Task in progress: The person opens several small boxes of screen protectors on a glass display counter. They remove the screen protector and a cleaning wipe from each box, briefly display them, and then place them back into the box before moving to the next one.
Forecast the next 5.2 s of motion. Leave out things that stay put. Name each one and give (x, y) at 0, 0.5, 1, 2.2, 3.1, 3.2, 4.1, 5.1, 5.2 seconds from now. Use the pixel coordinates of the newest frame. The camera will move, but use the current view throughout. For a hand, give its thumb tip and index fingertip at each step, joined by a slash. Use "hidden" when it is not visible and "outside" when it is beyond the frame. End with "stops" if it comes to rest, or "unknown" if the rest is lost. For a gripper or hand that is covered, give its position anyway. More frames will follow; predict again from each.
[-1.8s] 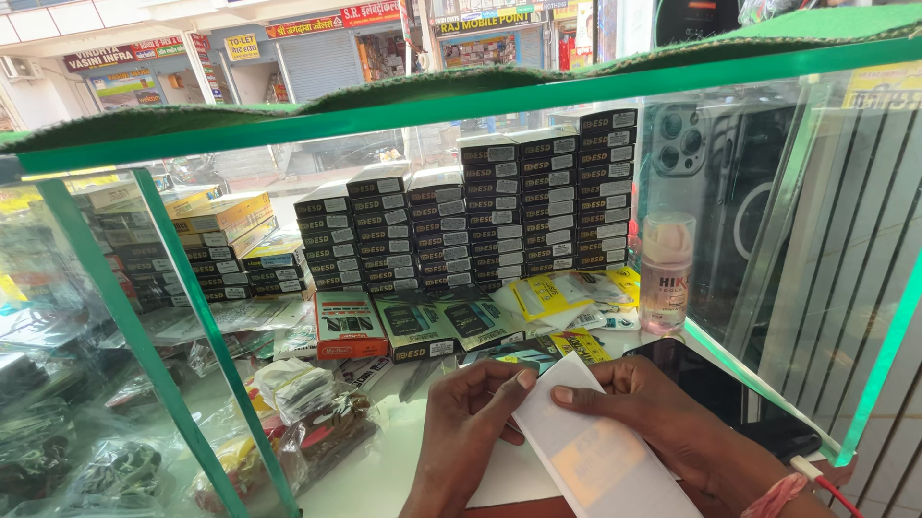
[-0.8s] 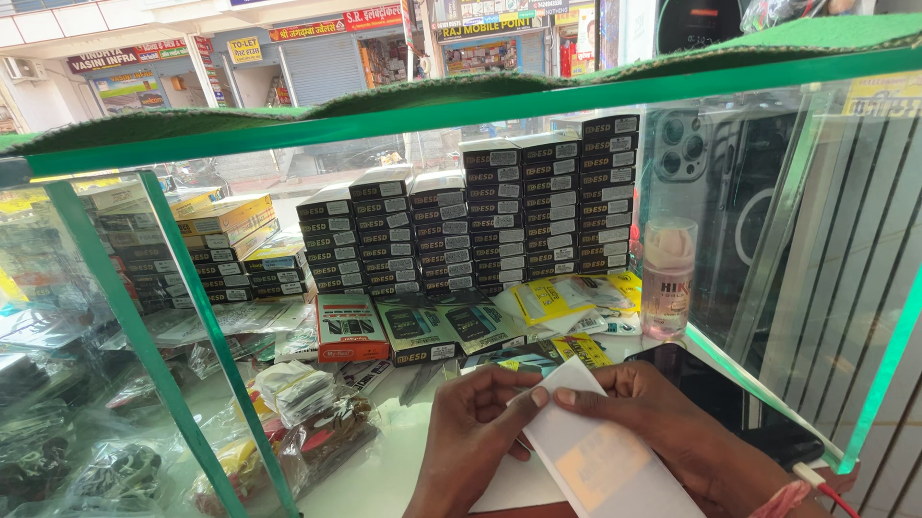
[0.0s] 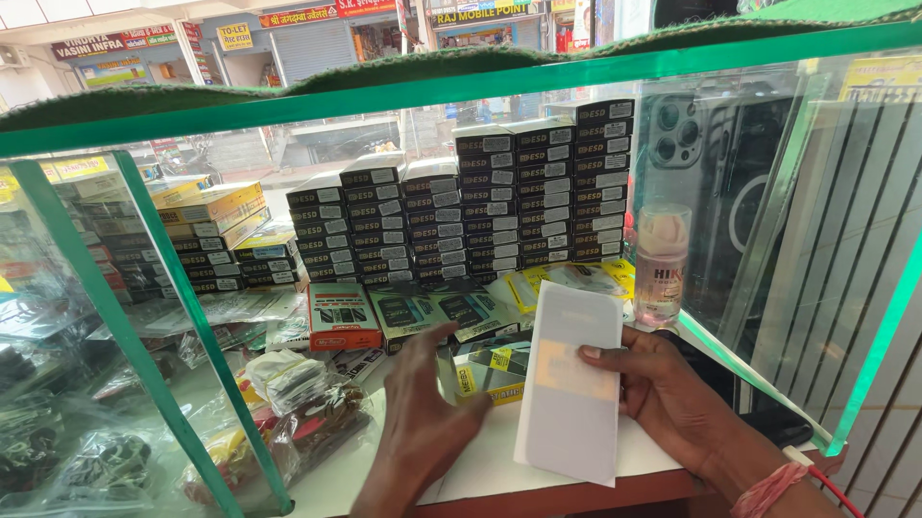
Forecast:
screen protector in white sleeve with yellow label: (572, 380) (576, 374) (566, 347) (548, 335) (590, 400) (602, 411) (576, 422) (566, 429) (561, 430)
yellow screen protector box: (500, 367) (495, 389) (501, 416) (490, 357) (481, 328) (485, 329) (487, 322) (496, 328) (496, 329)
left hand: (475, 393)/(446, 323) (503, 437)/(460, 353) (514, 471)/(435, 393) (496, 360)/(441, 321) (475, 383)/(477, 362) stops
right hand: (590, 353)/(573, 337) (611, 335)/(594, 336) (613, 346)/(591, 337) (591, 340)/(590, 314) (624, 380)/(618, 379) (617, 387)/(612, 388) (614, 395)/(607, 397) (599, 417)/(592, 403) (593, 419)/(586, 401)

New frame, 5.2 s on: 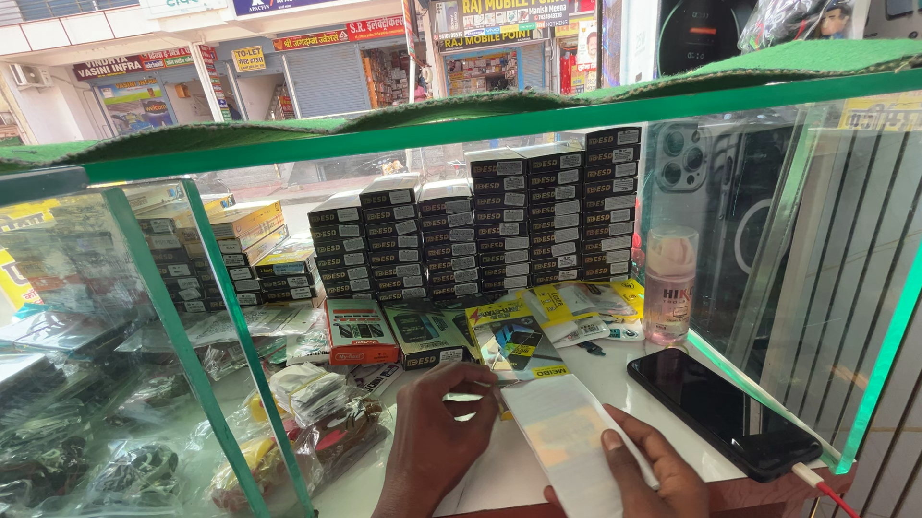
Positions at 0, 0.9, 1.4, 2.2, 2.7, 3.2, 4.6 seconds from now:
screen protector in white sleeve with yellow label: (575, 445) (549, 439) (535, 409) (532, 388) (527, 394) hidden hidden
right hand: (607, 434)/(599, 417) (579, 507)/(575, 418) (544, 450)/(551, 372) (526, 400)/(555, 352) (536, 395)/(542, 366) (539, 396)/(542, 366) (544, 424)/(541, 359)

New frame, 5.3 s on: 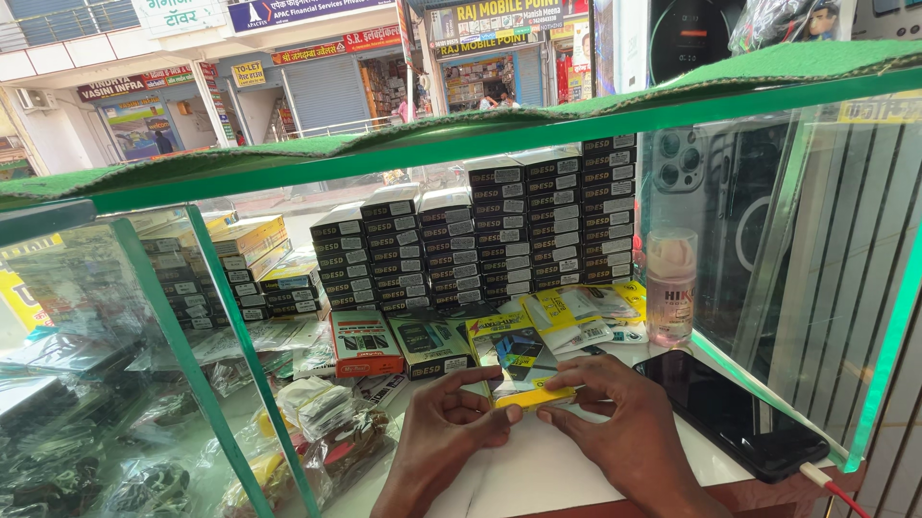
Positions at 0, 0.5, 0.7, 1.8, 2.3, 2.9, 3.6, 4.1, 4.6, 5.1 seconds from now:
yellow screen protector box: (517, 358) (517, 358) (516, 360) (512, 357) (513, 358) (513, 358) (561, 324) (585, 309) (593, 311) (593, 311)
green and black ESD screen protector box: (457, 328) (457, 328) (457, 328) (457, 328) (457, 328) (457, 328) (457, 328) (457, 328) (457, 328) (499, 349)
left hand: (514, 413)/(498, 377) (505, 405)/(495, 378) (500, 403)/(495, 377) (504, 406)/(509, 385) (508, 413)/(512, 386) (506, 403)/(508, 386) (467, 399)/(472, 372) (471, 402)/(480, 385) (500, 419)/(484, 356) (510, 421)/(490, 360)
right hand: (542, 413)/(549, 379) (544, 414)/(545, 388) (543, 416)/(541, 389) (543, 406)/(539, 381) (543, 407)/(539, 379) (541, 398)/(548, 376) (582, 334)/(574, 341) (587, 324)/(592, 319) (540, 388)/(537, 358) (533, 399)/(550, 352)

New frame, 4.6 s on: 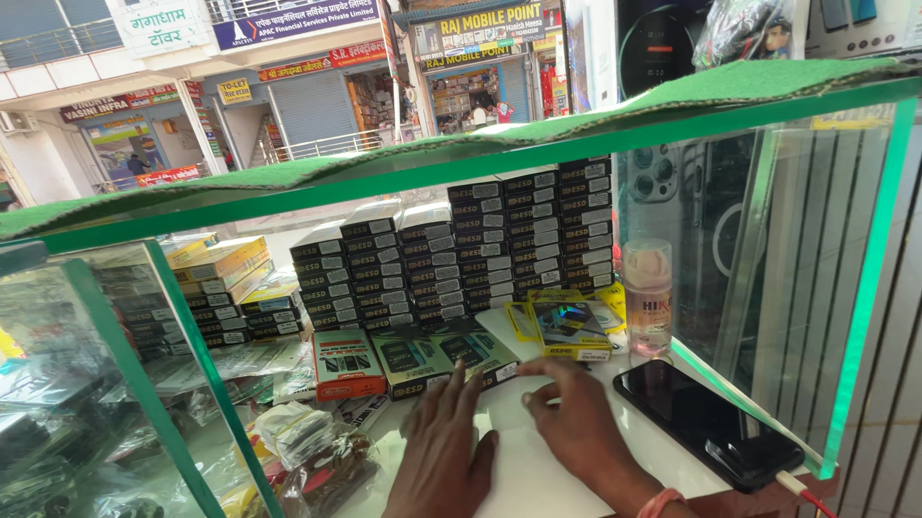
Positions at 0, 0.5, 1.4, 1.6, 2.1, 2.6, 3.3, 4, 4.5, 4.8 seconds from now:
green and black ESD screen protector box: (474, 354) (483, 365) (472, 388) (493, 397) (551, 408) (555, 415) (548, 421) (547, 410) stops
left hand: (487, 435)/(469, 371) (496, 436)/(476, 375) (483, 418)/(437, 380) (488, 431)/(452, 392) (490, 445)/(473, 403) (475, 418)/(470, 405) (482, 442)/(476, 416) (471, 417)/(475, 433) (477, 413)/(477, 424) (477, 424)/(478, 434)
right hand: (526, 401)/(523, 372) (520, 413)/(536, 364) (548, 405)/(527, 372) (498, 439)/(495, 352) (497, 458)/(483, 369) (499, 500)/(486, 400) (518, 496)/(491, 413) (511, 492)/(482, 386) stops

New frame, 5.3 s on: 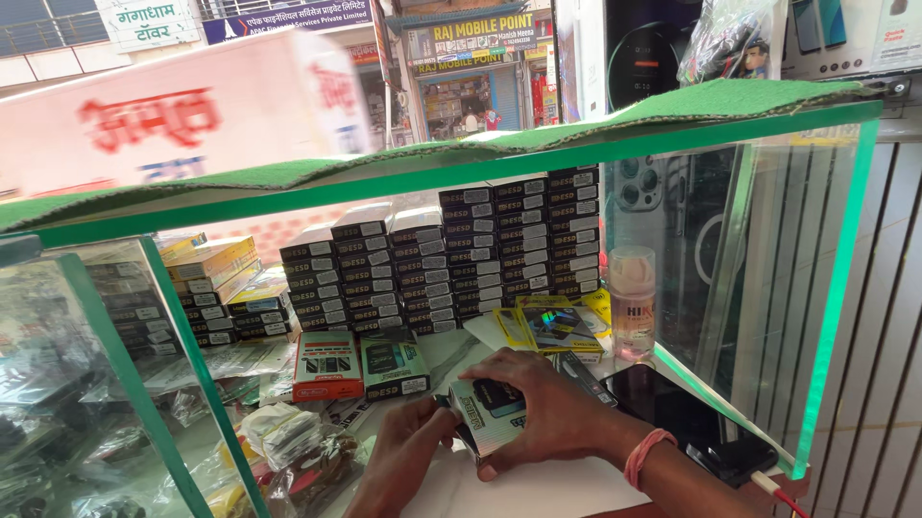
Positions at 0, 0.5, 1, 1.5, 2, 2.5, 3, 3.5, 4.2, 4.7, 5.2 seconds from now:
green and black ESD screen protector box: (527, 409) (523, 409) (513, 408) (515, 417) (512, 421) (515, 419) (512, 418) (513, 419) (511, 422) (508, 424) (522, 415)
left hand: (451, 414)/(453, 436) (437, 414)/(445, 435) (427, 409)/(440, 386) (443, 415)/(445, 413) (447, 415)/(443, 424) (448, 418)/(444, 422) (451, 409)/(443, 423) (451, 417)/(441, 429) (445, 418)/(451, 429) (433, 397)/(436, 425) (413, 404)/(418, 414)
right hand: (488, 478)/(465, 376) (490, 479)/(460, 376) (493, 480)/(459, 383) (497, 492)/(461, 395) stops

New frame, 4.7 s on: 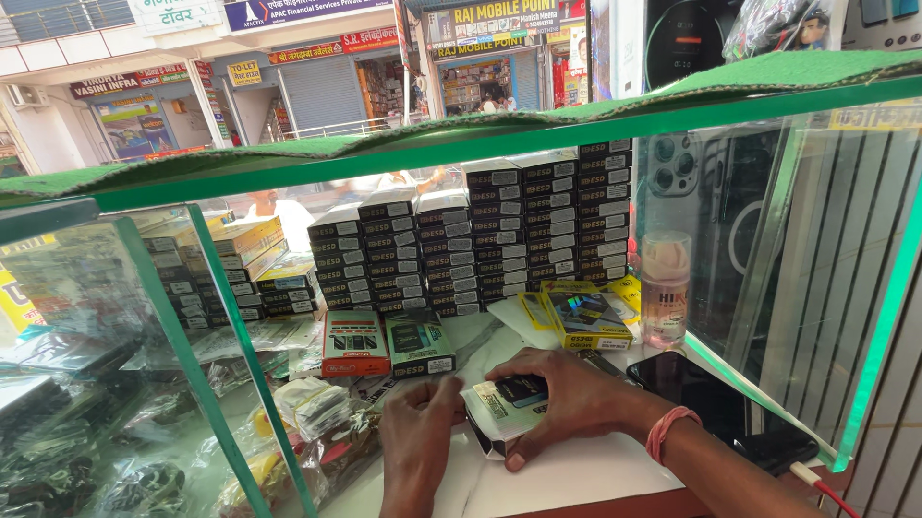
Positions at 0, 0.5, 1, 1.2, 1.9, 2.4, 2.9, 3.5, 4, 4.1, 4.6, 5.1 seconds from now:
green and black ESD screen protector box: (540, 404) (555, 396) (563, 392) (562, 390) (562, 390) (563, 376) stops
black Pro-Flexi screen protector in white sleeve: (470, 407) (469, 414) (461, 401) (461, 402) (429, 398) (424, 382) (473, 397) (483, 404) (489, 403) (489, 403) (526, 429) (516, 433)
left hand: (458, 378)/(460, 406) (437, 384)/(442, 394) (419, 391)/(400, 378) (420, 389)/(404, 385) (373, 394)/(340, 385) (357, 381)/(329, 377) (411, 361)/(385, 357) (446, 369)/(450, 373) (471, 385)/(469, 387) (473, 388)/(468, 391) (505, 414)/(500, 402) (459, 376)/(475, 394)
right hand: (516, 470)/(491, 381) (499, 462)/(493, 379) (503, 435)/(492, 382) (506, 438)/(494, 384) (522, 430)/(506, 370) (543, 385)/(519, 359) (518, 427)/(517, 425) (525, 425)/(520, 424) (527, 425)/(522, 425) (529, 428)/(523, 426) (525, 417)/(520, 425) (527, 439)/(514, 424)

